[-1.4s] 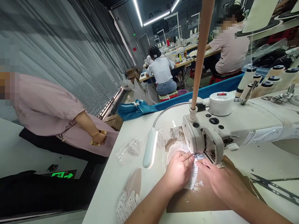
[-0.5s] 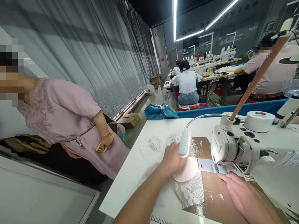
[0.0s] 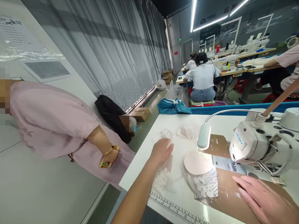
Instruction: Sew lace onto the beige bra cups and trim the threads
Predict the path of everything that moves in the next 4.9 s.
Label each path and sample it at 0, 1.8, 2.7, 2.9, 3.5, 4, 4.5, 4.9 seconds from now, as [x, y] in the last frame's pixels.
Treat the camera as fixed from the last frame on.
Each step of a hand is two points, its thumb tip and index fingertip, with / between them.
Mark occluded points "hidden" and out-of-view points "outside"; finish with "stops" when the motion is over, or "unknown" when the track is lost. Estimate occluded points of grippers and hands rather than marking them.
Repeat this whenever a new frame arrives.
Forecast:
beige bra cup with white lace: [162, 175] outside outside outside outside outside outside outside
left hand: [172, 144]/[172, 143] [216, 218]/outside [213, 201]/[224, 207] [200, 186]/[224, 192] outside/[232, 222] outside outside outside
right hand: [245, 194]/[233, 180] outside outside outside/[244, 221] outside outside outside [249, 219]/outside

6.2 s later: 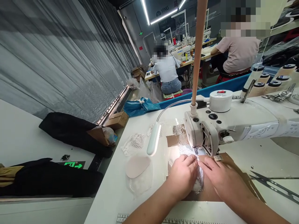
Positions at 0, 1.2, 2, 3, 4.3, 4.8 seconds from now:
beige bra cup with white lace: [195, 171] [186, 159] [198, 189] [190, 173] [189, 172] [188, 170]
left hand: [197, 167]/[200, 165] [187, 162]/[193, 153] [196, 175]/[199, 165] [193, 172]/[195, 164] [194, 179]/[200, 176] [195, 181]/[203, 176]
right hand: [216, 170]/[200, 162] [212, 166]/[198, 160] [211, 171]/[198, 165] [215, 165]/[203, 163] [219, 182]/[211, 185] [217, 180]/[209, 184]

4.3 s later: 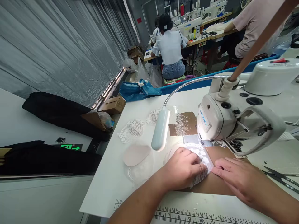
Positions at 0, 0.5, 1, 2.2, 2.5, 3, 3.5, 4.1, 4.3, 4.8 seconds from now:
beige bra cup with white lace: [192, 163] [191, 161] [190, 158] [192, 152] [190, 149] [184, 142] [182, 142] [192, 165] stops
left hand: [200, 171]/[205, 168] [200, 173]/[209, 168] [203, 173]/[208, 167] [196, 160]/[203, 150] [194, 158]/[202, 149] [197, 151]/[202, 147] [193, 148]/[200, 142] [192, 153]/[191, 153] [198, 158]/[200, 152] [201, 160]/[202, 150]
right hand: [226, 175]/[215, 177] [225, 173]/[214, 176] [224, 172]/[210, 170] [220, 162]/[210, 162] [219, 160]/[206, 157] [219, 154]/[203, 146] [219, 154]/[205, 148] [220, 155]/[204, 148] [218, 156]/[203, 150] [217, 167]/[204, 167]

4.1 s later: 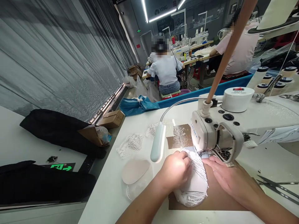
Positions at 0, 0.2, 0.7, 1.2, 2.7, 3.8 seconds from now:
beige bra cup with white lace: [192, 179] [193, 179] [194, 180] [194, 180] [186, 159] [187, 160]
left hand: [191, 166]/[190, 166] [197, 170]/[199, 164] [200, 172]/[200, 162] [201, 178]/[203, 163] [198, 171]/[198, 161] [196, 173]/[193, 170]
right hand: [217, 167]/[203, 160] [216, 168]/[202, 162] [216, 180]/[204, 181] [216, 173]/[203, 168] [214, 167]/[203, 161] [215, 175]/[203, 175]

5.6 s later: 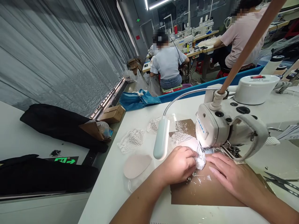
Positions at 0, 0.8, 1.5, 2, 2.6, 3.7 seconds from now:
left hand: [196, 168]/[197, 168] [206, 179]/[198, 172] [198, 167]/[194, 170] [204, 169]/[203, 169] [205, 173]/[201, 170] [204, 165]/[200, 158]
right hand: [214, 166]/[206, 160] [214, 173]/[205, 173] [220, 179]/[207, 179] [220, 179]/[211, 182] [218, 170]/[206, 166] [218, 164]/[205, 156]

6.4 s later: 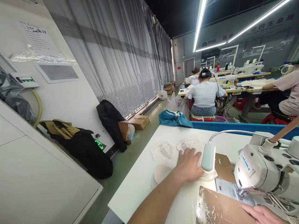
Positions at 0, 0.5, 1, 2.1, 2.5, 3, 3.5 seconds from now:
beige bra cup with white lace: [162, 175] [162, 175] [178, 213] outside outside [229, 213] [230, 208]
left hand: [207, 168]/[201, 155] [183, 142]/[180, 139] [173, 197]/[171, 193] [240, 210]/[244, 209] [241, 222]/[240, 199] [230, 207]/[239, 196] outside/[241, 210]

